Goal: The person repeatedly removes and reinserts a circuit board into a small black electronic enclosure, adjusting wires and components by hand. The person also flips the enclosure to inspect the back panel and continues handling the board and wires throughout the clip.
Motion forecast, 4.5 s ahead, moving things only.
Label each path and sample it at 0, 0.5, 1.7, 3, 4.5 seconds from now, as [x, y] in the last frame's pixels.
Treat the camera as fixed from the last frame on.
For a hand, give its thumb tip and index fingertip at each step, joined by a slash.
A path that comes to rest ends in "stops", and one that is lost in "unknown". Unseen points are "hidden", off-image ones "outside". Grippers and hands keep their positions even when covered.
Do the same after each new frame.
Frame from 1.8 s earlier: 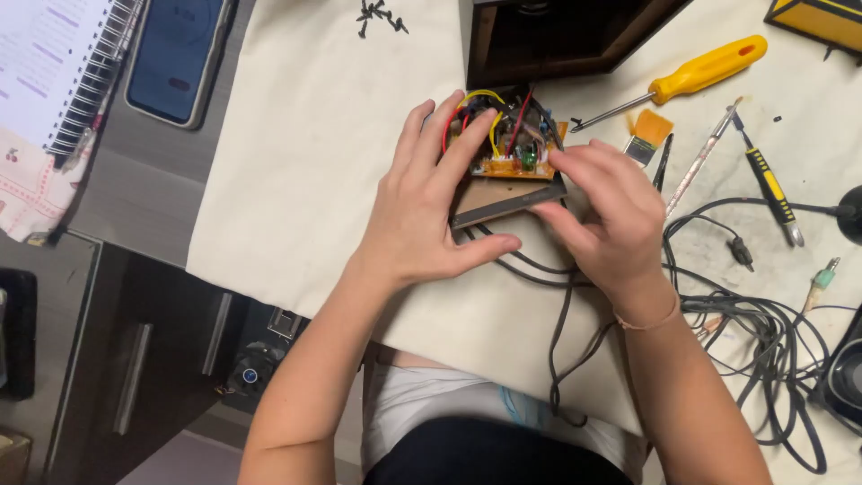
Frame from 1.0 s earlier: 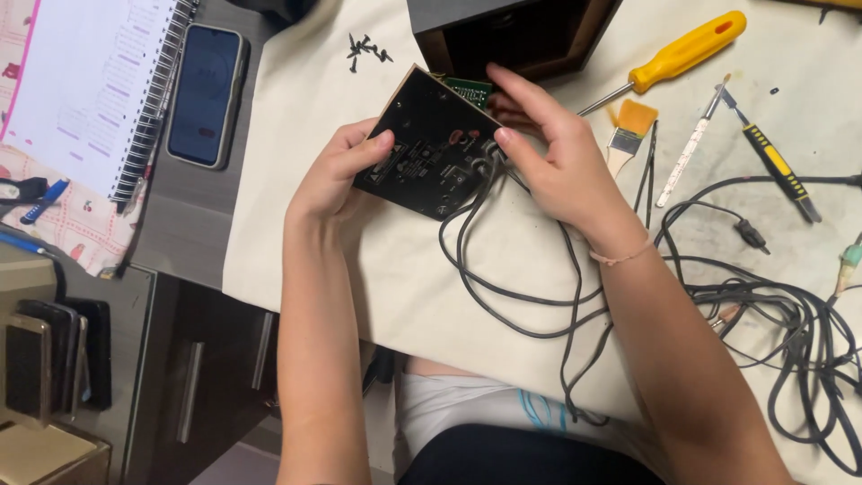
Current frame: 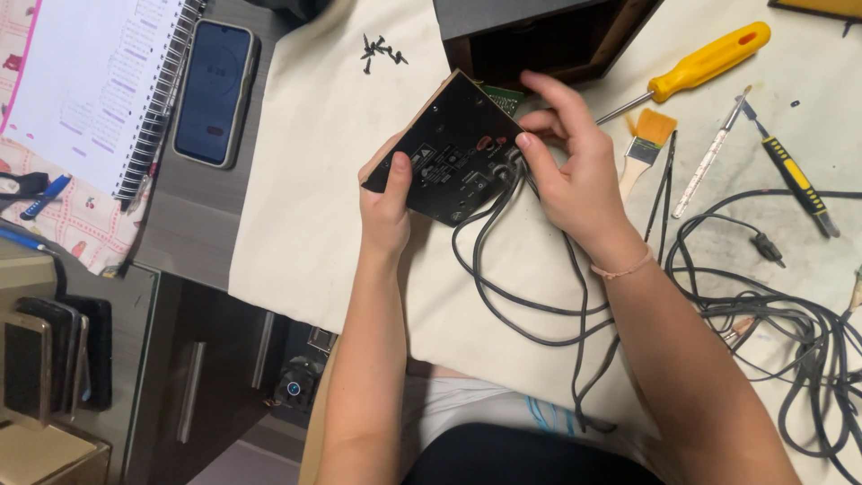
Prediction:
black speaker back panel with transformer and cords: [446, 148] [447, 151] [505, 223] [506, 199] [519, 201]
small circuit board: [500, 104] [499, 113] [519, 172] [533, 172] [542, 178]
left hand: [404, 151]/[430, 126] [379, 141]/[422, 141] [494, 335]/[510, 205] [514, 225]/[531, 206] [495, 217]/[491, 215]
right hand: [523, 133]/[529, 77] [518, 143]/[516, 105] [562, 137]/[539, 114] [536, 207]/[569, 163] [534, 205]/[571, 174]

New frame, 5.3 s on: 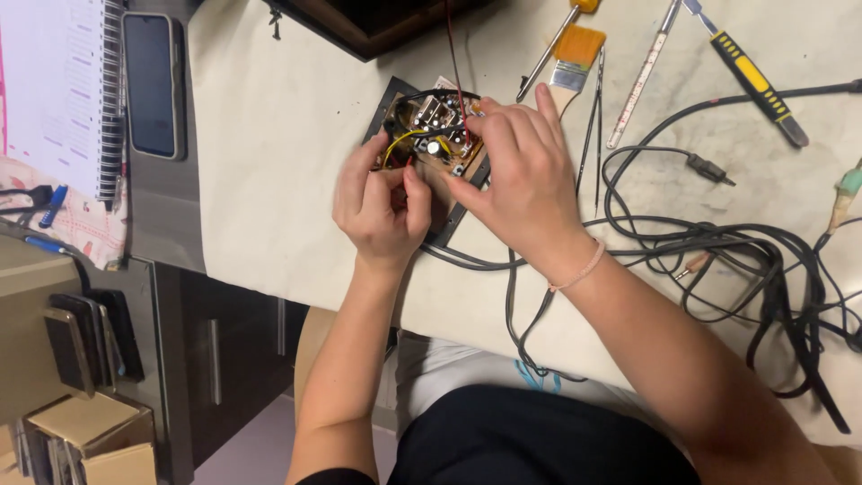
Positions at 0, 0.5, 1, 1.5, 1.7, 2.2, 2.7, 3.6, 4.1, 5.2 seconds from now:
black speaker back panel with transformer and cords: [418, 159] [421, 160] [415, 158] [416, 158] [418, 158] [397, 139] [391, 145] [395, 146] [402, 142] [388, 143]
small circuit board: [444, 131] [445, 133] [434, 136] [436, 137] [438, 138] [429, 122] [419, 125] [436, 116] [441, 119] [428, 126]
left hand: [403, 167]/[401, 182] [394, 180]/[365, 164] [401, 186]/[382, 147] [404, 195]/[369, 126] [405, 189]/[375, 118] [385, 140]/[373, 96] [401, 152]/[344, 108] [351, 183]/[325, 155] [361, 166]/[340, 124] [386, 140]/[364, 105]
right hand: [441, 166]/[473, 131] [439, 169]/[470, 128] [422, 173]/[457, 133] [436, 174]/[455, 127] [443, 175]/[459, 134] [444, 164]/[454, 111] [445, 137]/[438, 115] [457, 189]/[483, 123] [443, 192]/[489, 140] [412, 173]/[464, 117]

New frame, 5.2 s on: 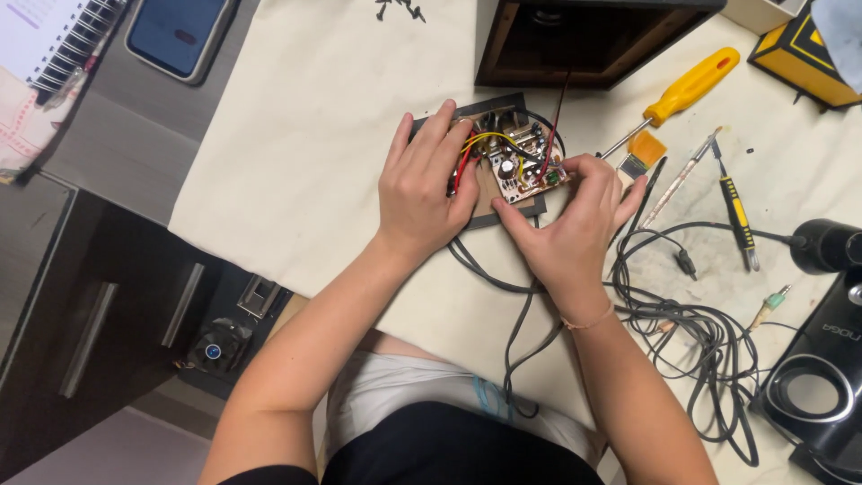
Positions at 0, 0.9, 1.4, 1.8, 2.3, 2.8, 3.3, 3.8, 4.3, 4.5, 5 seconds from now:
small circuit board: [527, 163] [548, 153] [537, 149] [541, 141] [552, 184] [522, 186] [569, 193] [544, 196] [533, 190] [526, 179] [513, 184]
right hand: [491, 198]/[566, 168] [516, 191]/[593, 144] [560, 80]/[573, 157] [579, 79]/[542, 155] [593, 146]/[590, 148] [486, 212]/[576, 168] [577, 200]/[605, 142] [565, 213]/[571, 147] [548, 212]/[554, 161] [542, 202]/[557, 166] [509, 204]/[557, 158]

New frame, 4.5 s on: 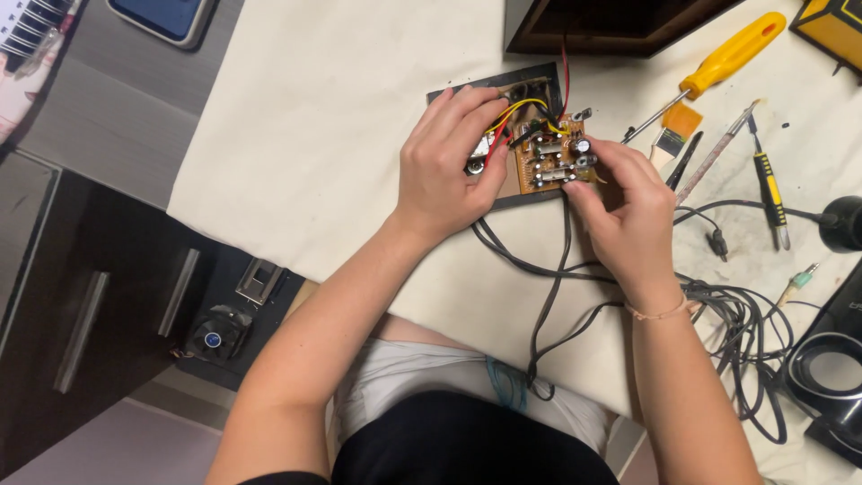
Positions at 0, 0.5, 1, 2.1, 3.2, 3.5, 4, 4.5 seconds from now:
small circuit board: [555, 156] [545, 162] [550, 157] [557, 149] [557, 149] [562, 150] [580, 138] [573, 139]
left hand: [499, 142]/[504, 106] [497, 139]/[504, 107] [498, 140]/[505, 105] [486, 153]/[491, 90] [492, 151]/[508, 99] stops
right hand: [571, 181]/[589, 143] [539, 184]/[594, 133] [527, 189]/[585, 138] [530, 178]/[597, 142] [532, 194]/[580, 182] [562, 195]/[616, 109] [568, 170]/[622, 136] [549, 173]/[610, 150]

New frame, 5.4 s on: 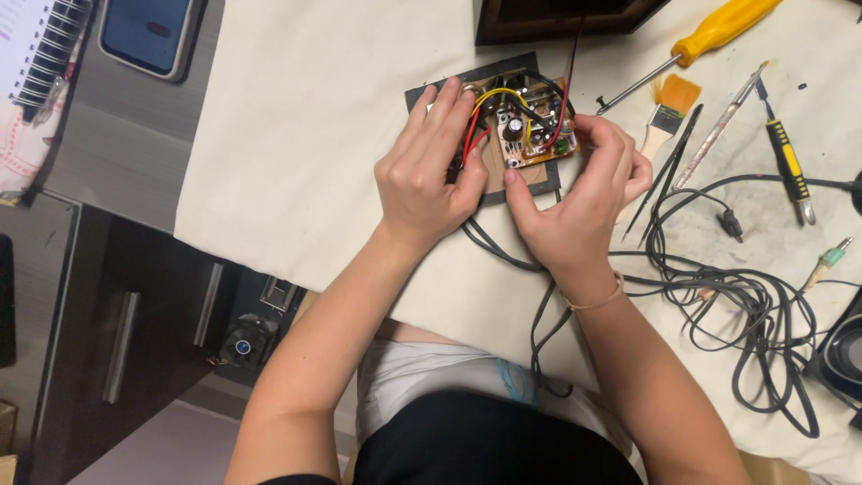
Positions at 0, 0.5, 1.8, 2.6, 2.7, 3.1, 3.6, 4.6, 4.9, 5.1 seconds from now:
small circuit board: [535, 127] [537, 127] [530, 129] [531, 133] [532, 134] [522, 139] [521, 141] [520, 148] stops
left hand: [461, 146]/[469, 96] [462, 146]/[469, 98] [462, 141]/[471, 99] [484, 132]/[481, 102] [476, 131]/[477, 101] [471, 136]/[478, 101] [489, 163]/[486, 100] [499, 157]/[510, 120] [507, 161]/[495, 139] [506, 167]/[494, 138]
right hand: [514, 168]/[576, 124] [504, 166]/[578, 128] [499, 160]/[567, 140] [500, 166]/[569, 145] [508, 173]/[571, 147] [491, 173]/[558, 156] [550, 182]/[553, 150] [550, 176]/[546, 156] stops

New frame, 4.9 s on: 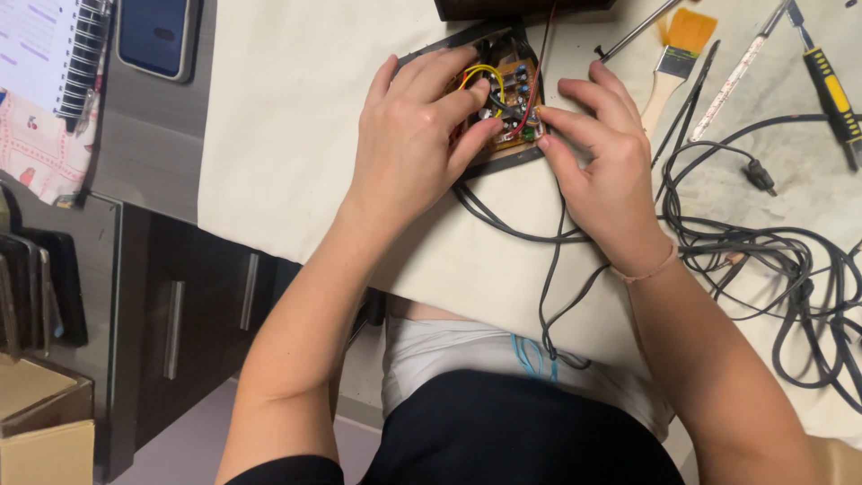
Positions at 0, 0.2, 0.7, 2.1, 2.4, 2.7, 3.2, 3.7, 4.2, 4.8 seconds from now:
black speaker back panel with transformer and cords: [469, 102] [468, 102] [467, 101] [471, 110] [471, 110] [471, 110] [471, 110] [471, 110] [471, 110] [470, 120]
left hand: [495, 121]/[480, 98] [495, 128]/[480, 98] [509, 155]/[477, 103] [347, 131]/[332, 73] [439, 233]/[378, 174] [449, 245]/[384, 178] [432, 232]/[397, 188] [423, 216]/[398, 182] [442, 241]/[397, 199] [479, 160]/[394, 56]
right hand: [546, 130]/[539, 112] [545, 131]/[541, 111] [544, 129]/[541, 111] [511, 163]/[576, 74] [572, 255]/[611, 211] [580, 291]/[639, 244] [578, 293]/[639, 240] [572, 298]/[642, 237] [577, 301]/[627, 244] [540, 218]/[572, 164]

